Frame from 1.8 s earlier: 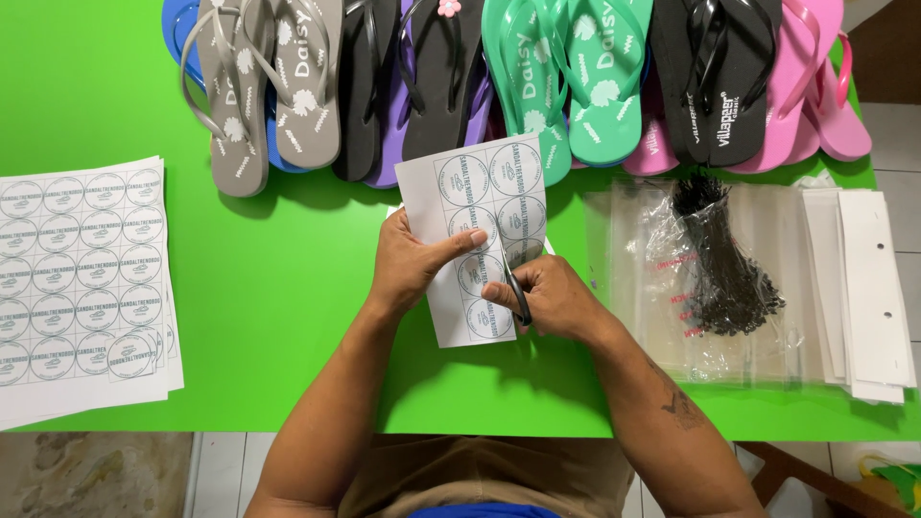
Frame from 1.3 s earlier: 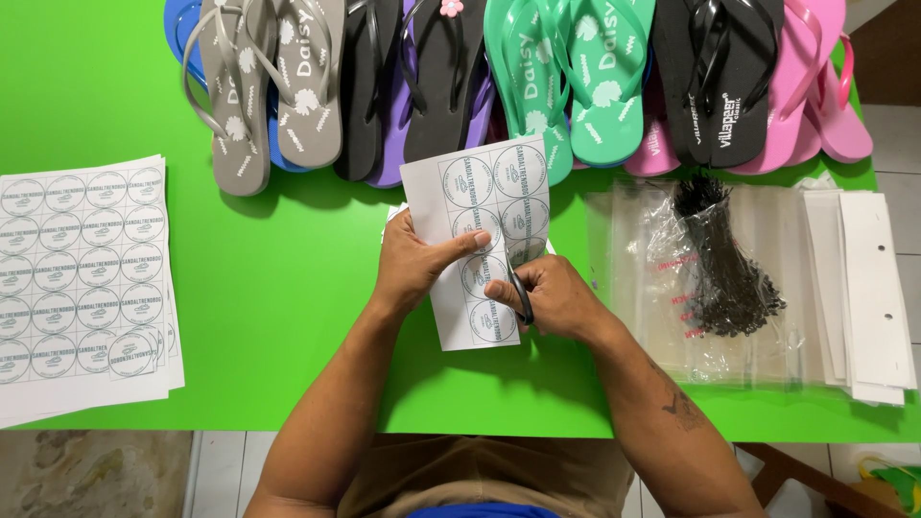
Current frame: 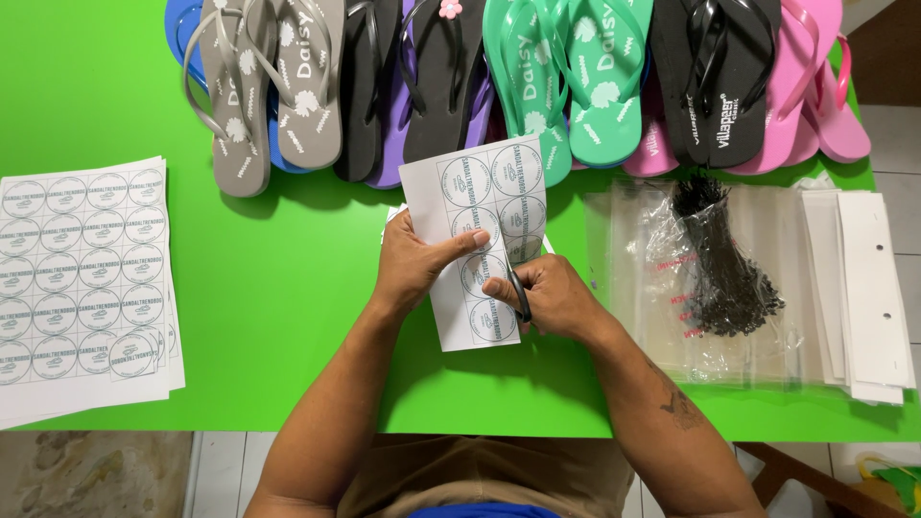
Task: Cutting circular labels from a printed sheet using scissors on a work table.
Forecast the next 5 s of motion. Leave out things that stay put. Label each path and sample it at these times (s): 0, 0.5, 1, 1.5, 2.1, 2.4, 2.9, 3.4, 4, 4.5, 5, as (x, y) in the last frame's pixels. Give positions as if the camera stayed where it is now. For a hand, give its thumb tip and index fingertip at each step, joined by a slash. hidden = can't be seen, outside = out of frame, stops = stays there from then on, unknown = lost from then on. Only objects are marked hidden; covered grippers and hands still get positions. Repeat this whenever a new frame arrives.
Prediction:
label sheet piece with wide blank margin: (465, 248) (464, 247) (461, 246) (457, 258) (465, 265) (465, 264) (465, 264) (465, 263) (464, 263) (463, 263) (470, 268)

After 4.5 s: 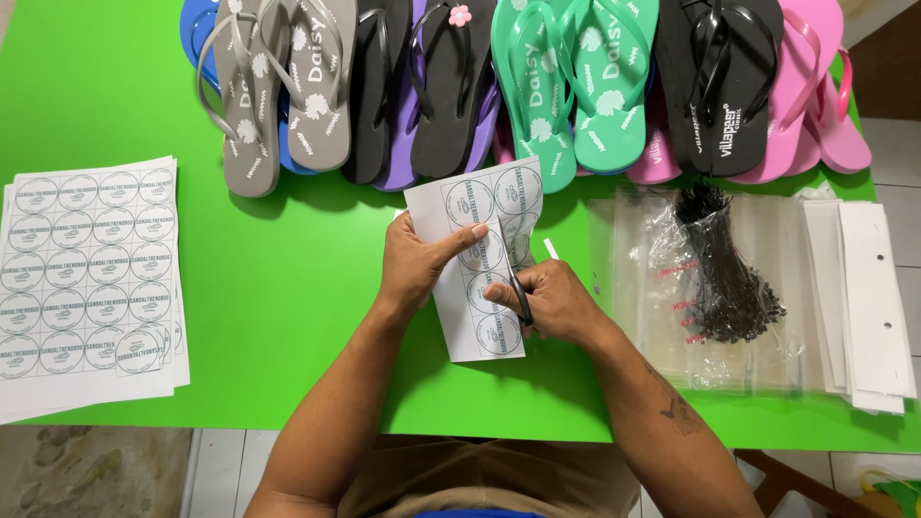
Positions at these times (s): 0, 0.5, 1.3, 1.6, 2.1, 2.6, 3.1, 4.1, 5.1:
label sheet piece with wide blank margin: (468, 266) (474, 270) (474, 271) (474, 271) (472, 270) (477, 278) stops
left hand: (497, 231)/(473, 220) (502, 238)/(480, 227) (500, 236)/(480, 229) (501, 237)/(481, 228) (497, 231)/(476, 225) (508, 242)/(485, 233) (508, 241)/(486, 232) (508, 240)/(485, 231) (510, 252)/(492, 240)
right hand: (481, 290)/(521, 323) (484, 285)/(521, 318) (485, 284)/(519, 319) (484, 283)/(520, 319) (483, 284)/(520, 320) (489, 278)/(520, 313) stops

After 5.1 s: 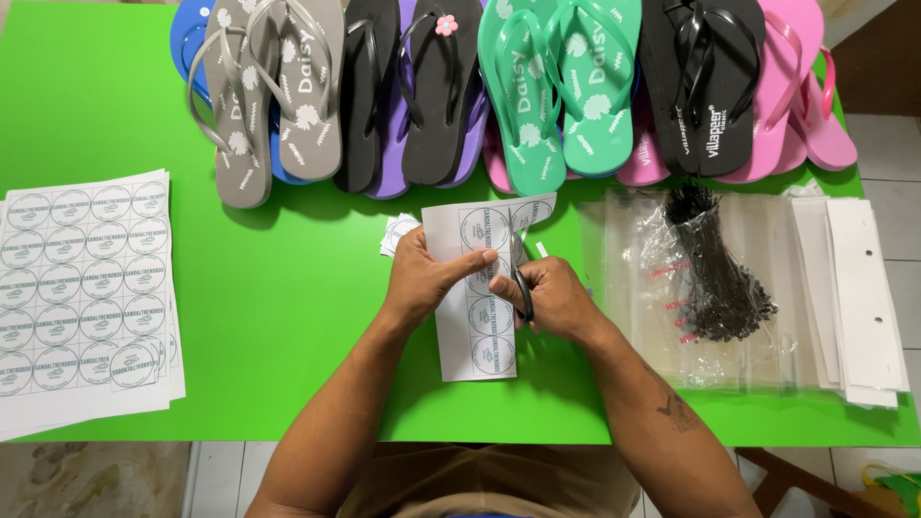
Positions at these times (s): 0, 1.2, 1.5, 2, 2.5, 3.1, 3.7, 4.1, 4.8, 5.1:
black-handled scissors: (520, 279) (517, 277) (517, 277) (520, 274) (521, 273) (519, 271) (516, 267) (525, 266) (599, 231) (611, 230)
label sheet piece with wide blank margin: (472, 289) (472, 291) (471, 291) (474, 295) (476, 297) (474, 296) (426, 271) (324, 260) (320, 280) (320, 280)
narrow strip of four round labels: hidden hidden hidden hidden hidden hidden (528, 236) (528, 236) (528, 236) (552, 252)
left hand: (501, 256)/(483, 246) (501, 254)/(484, 243) (501, 254)/(483, 244) (503, 261)/(486, 249) (507, 262)/(488, 252) (504, 261)/(485, 252) (431, 221)/(410, 207) (329, 220)/(298, 197) (463, 221)/(450, 221) (492, 216)/(482, 213)
right hand: (486, 278)/(517, 316) (482, 276)/(516, 315) (483, 277)/(516, 316) (488, 275)/(519, 312) (490, 274)/(520, 310) (489, 271)/(518, 309) (486, 272)/(507, 309) (494, 262)/(507, 301) (590, 216)/(542, 237) (604, 215)/(553, 229)

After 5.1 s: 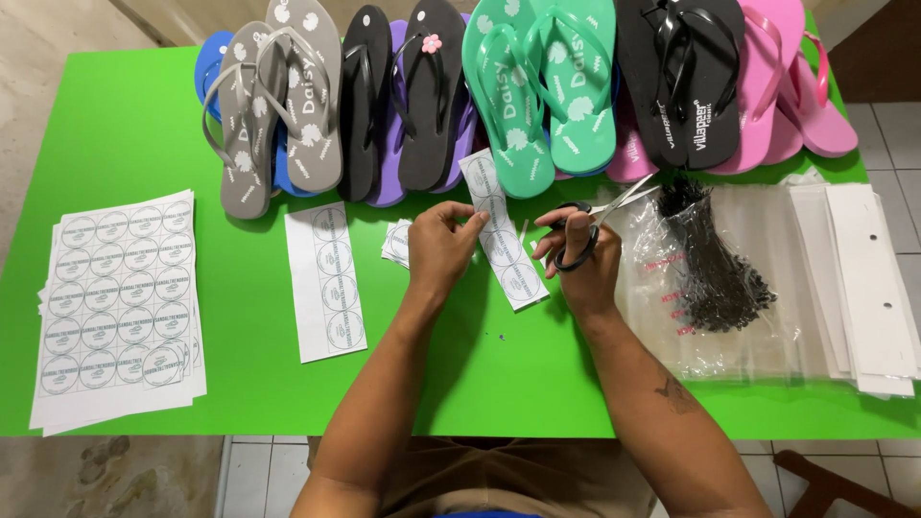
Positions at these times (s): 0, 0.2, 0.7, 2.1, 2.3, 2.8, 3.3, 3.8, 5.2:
black-handled scissors: (591, 222) (618, 219) (576, 220) (571, 229) (573, 228) (518, 263) stops
narrow strip of four round labels: (502, 232) (479, 183) (442, 182) (428, 218) (434, 219) (396, 210) (409, 213) stops
left hand: (484, 216)/(475, 215) (470, 202)/(460, 206) (436, 203)/(433, 212) (514, 234)/(507, 237) (508, 228)/(499, 232) (476, 219)/(467, 207) (487, 227)/(486, 221) stops
right hand: (581, 206)/(539, 224) (600, 210)/(565, 197) (524, 217)/(570, 197) (525, 234)/(552, 199) (525, 229)/(548, 198) (494, 265)/(502, 294) (484, 271)/(503, 299) stops

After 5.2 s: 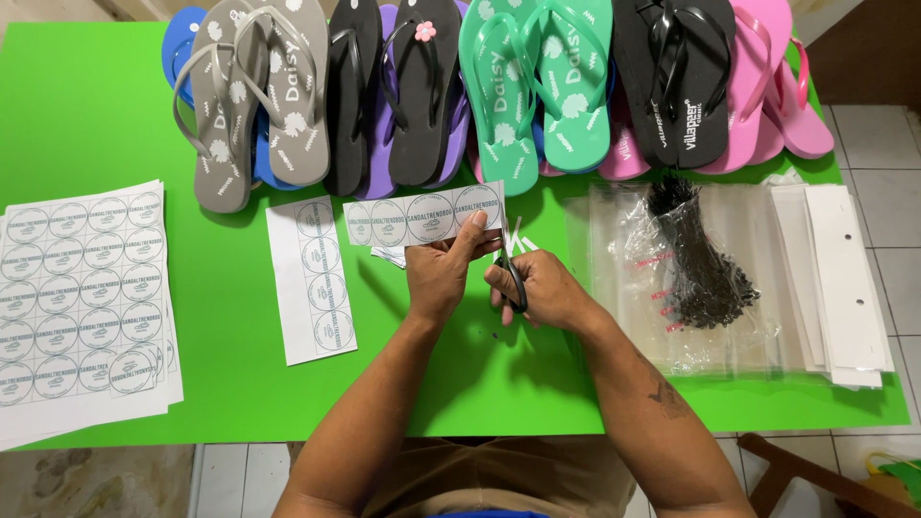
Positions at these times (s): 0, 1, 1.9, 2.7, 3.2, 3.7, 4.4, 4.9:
left hand: (481, 224)/(476, 214) (477, 218)/(476, 209) (485, 220)/(480, 219) (483, 217)/(480, 218) (485, 219)/(480, 219) (490, 220)/(483, 220) (500, 223)/(491, 222) (500, 224)/(490, 220)

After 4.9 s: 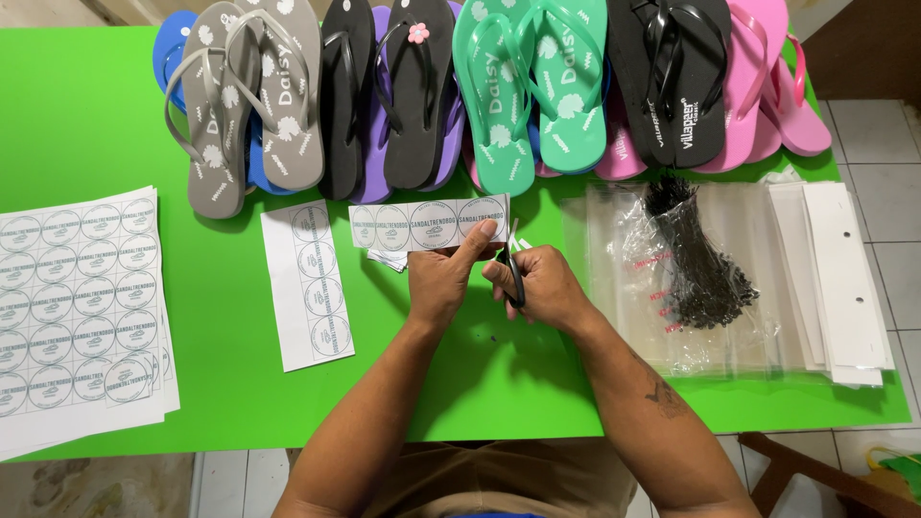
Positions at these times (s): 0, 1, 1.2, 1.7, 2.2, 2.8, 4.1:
black-handled scissors: (511, 260) (514, 258) (515, 258) (518, 253) (553, 237) (587, 219) (502, 277)
right hand: (480, 263)/(497, 299) (482, 261)/(500, 296) (482, 260)/(501, 297) (490, 248)/(500, 289) (505, 243)/(525, 216) (534, 219)/(564, 197) (477, 281)/(490, 311)

